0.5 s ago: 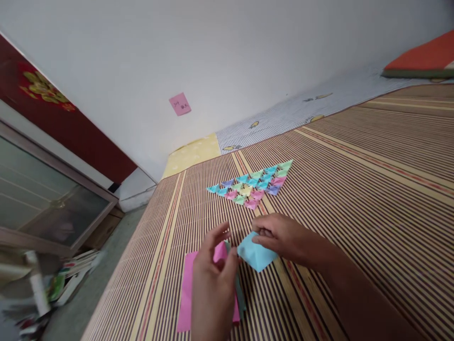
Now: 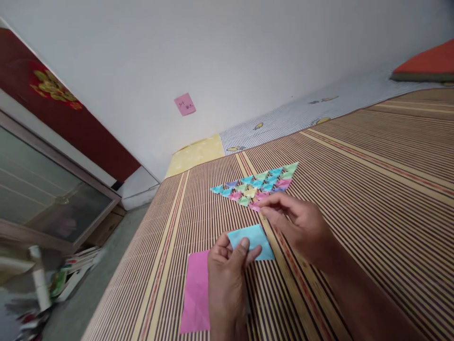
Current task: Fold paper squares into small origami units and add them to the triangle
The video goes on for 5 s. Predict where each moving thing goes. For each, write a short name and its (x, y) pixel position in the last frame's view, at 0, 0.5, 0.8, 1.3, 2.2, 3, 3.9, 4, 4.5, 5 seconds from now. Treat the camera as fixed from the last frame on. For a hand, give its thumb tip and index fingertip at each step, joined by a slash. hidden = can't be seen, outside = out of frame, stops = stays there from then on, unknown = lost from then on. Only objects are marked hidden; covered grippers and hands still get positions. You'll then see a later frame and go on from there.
light blue paper square: (251, 242) (244, 234) (240, 233) (239, 231) (239, 231) (239, 232) (245, 233) (245, 232) (247, 231) (248, 230)
left hand: (250, 235)/(247, 237) (241, 231)/(235, 231) (238, 230)/(234, 233) (239, 232)/(234, 232) (241, 231)/(233, 230) (241, 230)/(235, 232) (239, 232)/(235, 227) (238, 231)/(232, 222) (241, 232)/(236, 218) (235, 229)/(238, 221)
right hand: (263, 211)/(257, 212) (253, 225)/(255, 227) (252, 225)/(254, 229) (254, 223)/(254, 229) (252, 229)/(254, 230) (252, 225)/(252, 234) (255, 222)/(256, 230) (255, 221)/(256, 229) (255, 221)/(258, 228) (256, 220)/(261, 226)

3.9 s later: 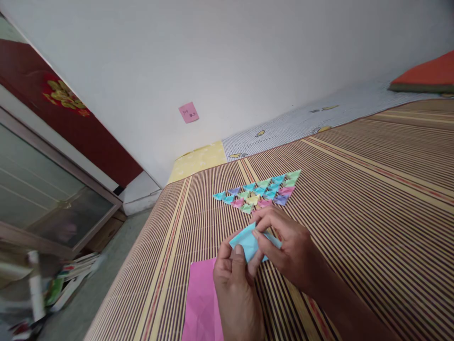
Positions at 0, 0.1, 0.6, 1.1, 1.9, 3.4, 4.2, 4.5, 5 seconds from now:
light blue paper square: (250, 242) (249, 241) (252, 240) (253, 238) (247, 243) (253, 244) (270, 265) (261, 254) (250, 250)
left hand: (243, 240)/(239, 235) (242, 240)/(236, 230) (246, 241)/(240, 226) (239, 238)/(243, 229) (234, 238)/(234, 233) (238, 238)/(239, 237) (258, 247)/(260, 258) (247, 244)/(249, 255) (237, 240)/(242, 252)
right hand: (260, 230)/(261, 239) (260, 230)/(261, 238) (260, 229)/(263, 237) (261, 228)/(266, 234) (256, 230)/(255, 239) (258, 227)/(261, 233) (258, 235)/(258, 234) (266, 214)/(258, 212) (255, 235)/(255, 237)

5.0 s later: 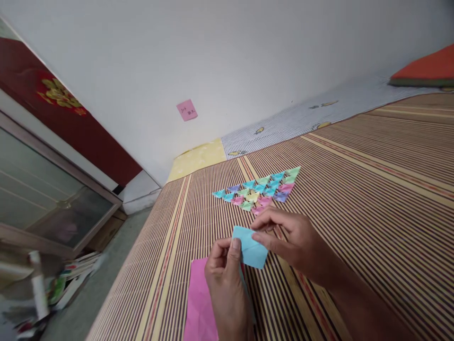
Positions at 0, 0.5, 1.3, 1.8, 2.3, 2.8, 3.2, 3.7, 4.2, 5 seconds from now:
light blue paper square: (250, 247) (248, 254) (262, 256) (264, 250) (266, 265) (251, 253) (250, 250) (259, 256) (243, 227) (263, 258)
left hand: (237, 238)/(242, 249) (237, 239)/(238, 250) (259, 242)/(256, 248) (251, 240)/(259, 260) (261, 250)/(259, 254) (248, 245)/(248, 248) (245, 243)/(245, 251) (256, 245)/(258, 257) (233, 237)/(247, 249) (247, 247)/(250, 265)
right hand: (255, 232)/(255, 234) (248, 241)/(262, 256) (253, 225)/(260, 240) (257, 220)/(262, 233) (247, 239)/(254, 252) (246, 249)/(260, 251) (259, 230)/(265, 241) (255, 242)/(255, 249) (255, 229)/(249, 233) (251, 232)/(253, 237)

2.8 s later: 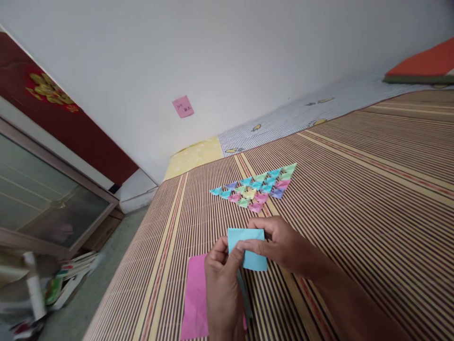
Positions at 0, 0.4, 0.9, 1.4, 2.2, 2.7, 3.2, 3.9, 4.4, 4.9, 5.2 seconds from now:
light blue paper square: (248, 249) (246, 245) (255, 252) (239, 223) (259, 253) (252, 249) (245, 235) (230, 241) (230, 241) (234, 230) (236, 229)
left hand: (244, 241)/(244, 244) (241, 239)/(241, 247) (252, 241)/(254, 252) (229, 234)/(243, 245) (243, 243)/(246, 261) (239, 237)/(239, 245) (245, 236)/(242, 229) (228, 236)/(223, 231) (224, 236)/(223, 234) (222, 235)/(231, 234) (230, 234)/(237, 231)
right hand: (242, 245)/(256, 247) (255, 226)/(261, 236) (251, 238)/(251, 244) (251, 225)/(245, 229) (247, 228)/(249, 233) (245, 240)/(255, 242) (242, 230)/(249, 231) (251, 245)/(225, 240) (244, 244)/(230, 242) (239, 234)/(238, 242) (241, 234)/(242, 242)

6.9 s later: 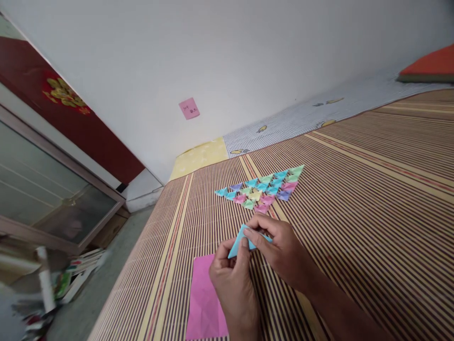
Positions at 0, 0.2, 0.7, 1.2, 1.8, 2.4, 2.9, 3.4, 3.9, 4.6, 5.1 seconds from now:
light blue paper square: (243, 239) (248, 236) (254, 244) (236, 234) (245, 236) (250, 242) (249, 240) (252, 248) (243, 238) (244, 237) (258, 246)
left hand: (245, 236)/(245, 242) (251, 237)/(251, 242) (262, 242)/(263, 251) (243, 238)/(243, 241) (249, 240)/(246, 247) (257, 243)/(254, 253) (247, 239)/(254, 257) (263, 252)/(260, 257) (250, 242)/(249, 243) (251, 241)/(249, 234) (249, 240)/(251, 249)
right hand: (247, 228)/(248, 239) (249, 225)/(253, 238) (251, 235)/(257, 245) (242, 233)/(248, 240) (259, 217)/(271, 233) (249, 232)/(255, 242) (248, 229)/(259, 243) (249, 241)/(266, 250) (250, 240)/(263, 247) (254, 223)/(261, 233) (253, 225)/(270, 239)

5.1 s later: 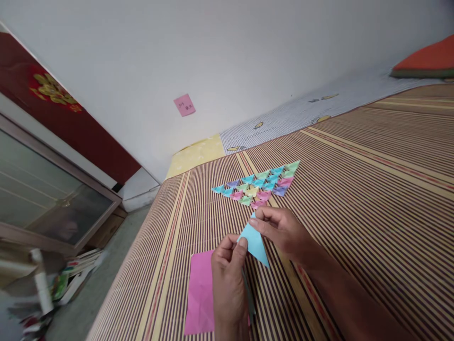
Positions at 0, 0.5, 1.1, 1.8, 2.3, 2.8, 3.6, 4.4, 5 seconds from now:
light blue paper square: (254, 242) (229, 233) (242, 236) (246, 234) (250, 238) (252, 231) (238, 242) (232, 238) (251, 238)
left hand: (245, 236)/(247, 245) (226, 234)/(224, 240) (237, 234)/(237, 236) (235, 233)/(240, 242) (238, 231)/(246, 244) (248, 237)/(243, 232) (235, 236)/(233, 237) (235, 238)/(203, 219) (256, 238)/(258, 233)
right hand: (249, 221)/(266, 234) (249, 255)/(262, 260) (246, 230)/(249, 232) (247, 232)/(245, 231) (246, 238)/(240, 234) (249, 231)/(242, 228) (249, 236)/(237, 238) (247, 231)/(242, 229) (250, 221)/(248, 228)

